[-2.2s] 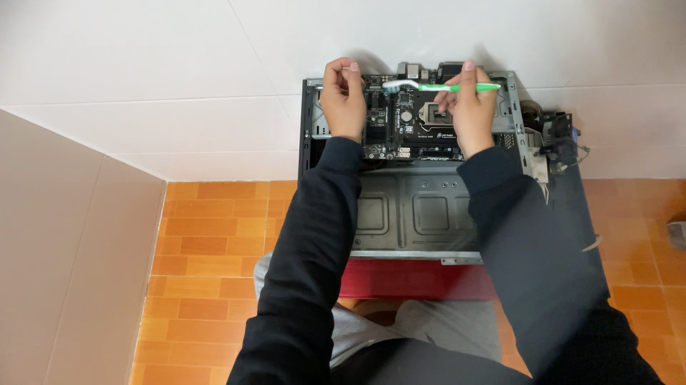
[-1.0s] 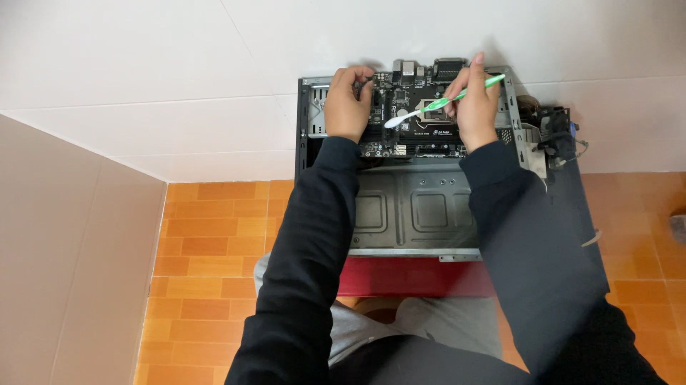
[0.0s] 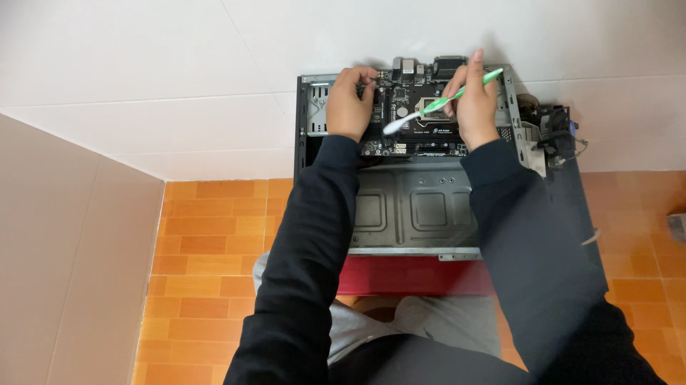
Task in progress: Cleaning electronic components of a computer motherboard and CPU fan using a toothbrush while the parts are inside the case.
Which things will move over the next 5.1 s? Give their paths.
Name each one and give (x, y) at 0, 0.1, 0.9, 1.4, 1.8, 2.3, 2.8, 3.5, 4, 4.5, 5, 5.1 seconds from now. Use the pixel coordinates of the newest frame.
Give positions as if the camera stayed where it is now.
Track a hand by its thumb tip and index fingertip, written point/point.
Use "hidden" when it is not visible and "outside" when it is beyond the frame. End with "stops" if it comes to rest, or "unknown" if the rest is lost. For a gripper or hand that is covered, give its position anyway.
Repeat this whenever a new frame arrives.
green and white toothbrush: (444, 101) (441, 104) (446, 88) (447, 93) (445, 94) (444, 95) (469, 86) (458, 91) (459, 90) (471, 85) (453, 85) (460, 86)
right hand: (481, 54)/(454, 95) (478, 55)/(453, 98) (479, 54)/(455, 84) (488, 53)/(459, 91) (484, 52)/(456, 91) (481, 52)/(455, 90) (502, 49)/(478, 77) (483, 50)/(466, 86) (484, 51)/(469, 84) (500, 60)/(481, 44) (474, 52)/(455, 89) (487, 50)/(463, 86)

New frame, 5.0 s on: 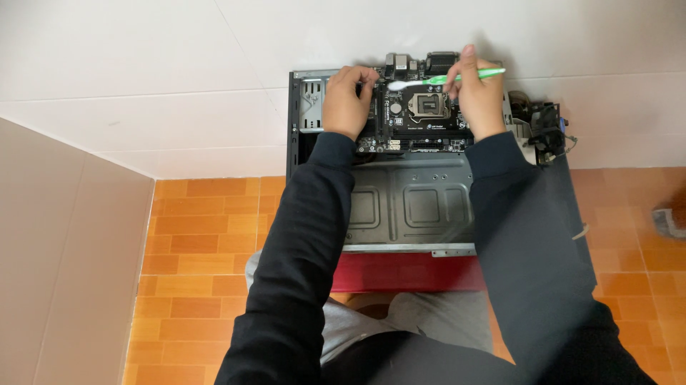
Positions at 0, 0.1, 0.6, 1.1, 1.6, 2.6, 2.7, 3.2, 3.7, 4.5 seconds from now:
right hand: (468, 46)/(449, 83) (480, 43)/(456, 81) (476, 45)/(451, 76) (474, 46)/(451, 72) (463, 49)/(445, 76) (441, 67)/(436, 84) (438, 70)/(439, 75) (437, 69)/(436, 77) (448, 59)/(446, 74) (474, 44)/(458, 71)

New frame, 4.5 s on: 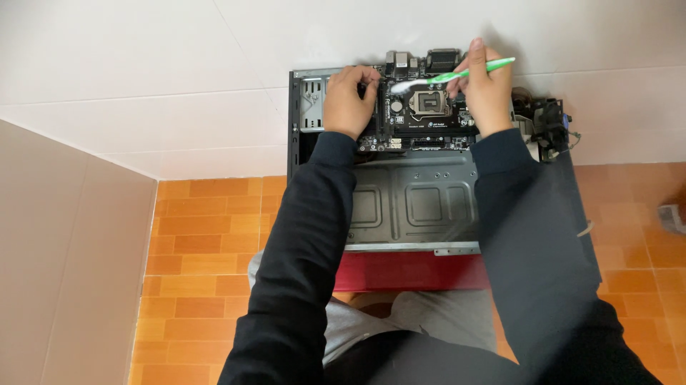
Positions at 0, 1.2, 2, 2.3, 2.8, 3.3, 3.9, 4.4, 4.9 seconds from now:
green and white toothbrush: (452, 76) (449, 79) (451, 80) (454, 76) (461, 72) (461, 71) (461, 80) (466, 75) (472, 73)
right hand: (475, 41)/(459, 68) (473, 42)/(455, 75) (473, 44)/(455, 80) (473, 46)/(457, 74) (496, 39)/(469, 66) (491, 40)/(472, 64) (491, 39)/(470, 73) (498, 37)/(476, 67) (506, 36)/(484, 65)

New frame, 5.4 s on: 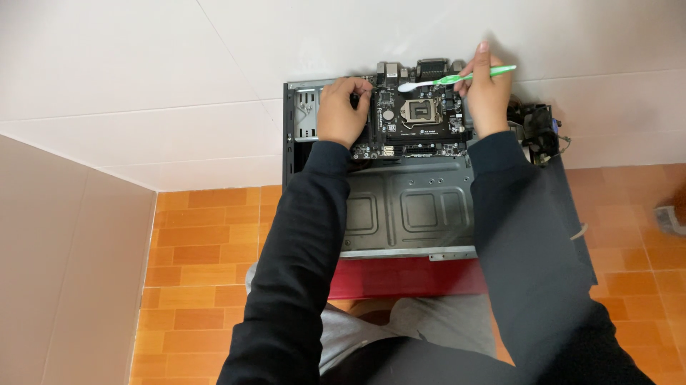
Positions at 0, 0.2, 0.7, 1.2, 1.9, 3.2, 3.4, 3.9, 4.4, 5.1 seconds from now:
green and white toothbrush: (457, 78) (462, 75) (464, 67) (459, 70) (472, 67) (483, 67) (485, 66) (487, 69) (487, 60) (494, 61)
right hand: (483, 45)/(464, 72) (492, 43)/(471, 69) (500, 42)/(472, 64) (492, 45)/(464, 70) (508, 42)/(479, 67) (516, 42)/(489, 67) (525, 43)/(493, 68) (537, 47)/(499, 66) (501, 41)/(500, 43) (517, 41)/(494, 56)

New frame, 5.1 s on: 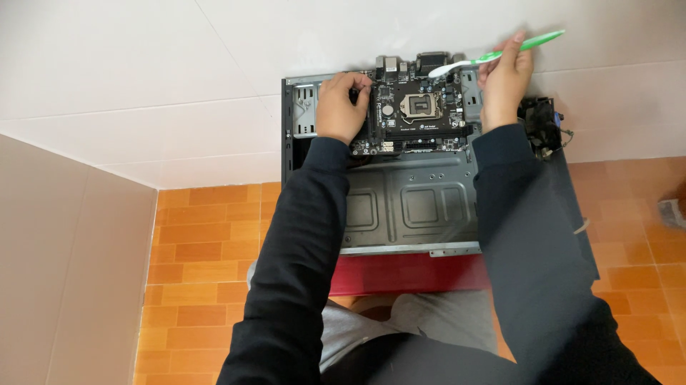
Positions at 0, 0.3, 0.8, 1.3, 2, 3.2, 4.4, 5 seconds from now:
green and white toothbrush: (496, 55) (494, 51) (496, 55) (503, 53) (500, 51) (500, 51) (483, 53) (477, 50)
right hand: (519, 34)/(496, 49) (516, 35)/(494, 48) (520, 37)/(498, 50) (533, 38)/(506, 48) (530, 35)/(503, 54) (519, 46)/(503, 48) (502, 39)/(480, 51) (495, 37)/(472, 49)

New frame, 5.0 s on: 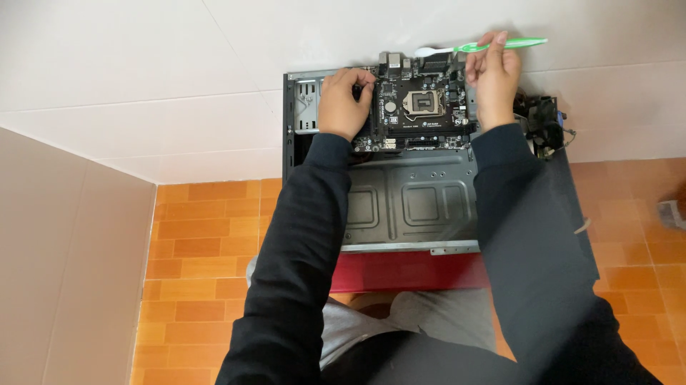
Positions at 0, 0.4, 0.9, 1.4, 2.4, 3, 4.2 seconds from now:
green and white toothbrush: (481, 46) (480, 49) (490, 44) (492, 43) (499, 47) stops
right hand: (500, 33)/(476, 45) (501, 35)/(477, 47) (516, 33)/(489, 41) (519, 33)/(493, 40) (526, 35)/(499, 45) stops

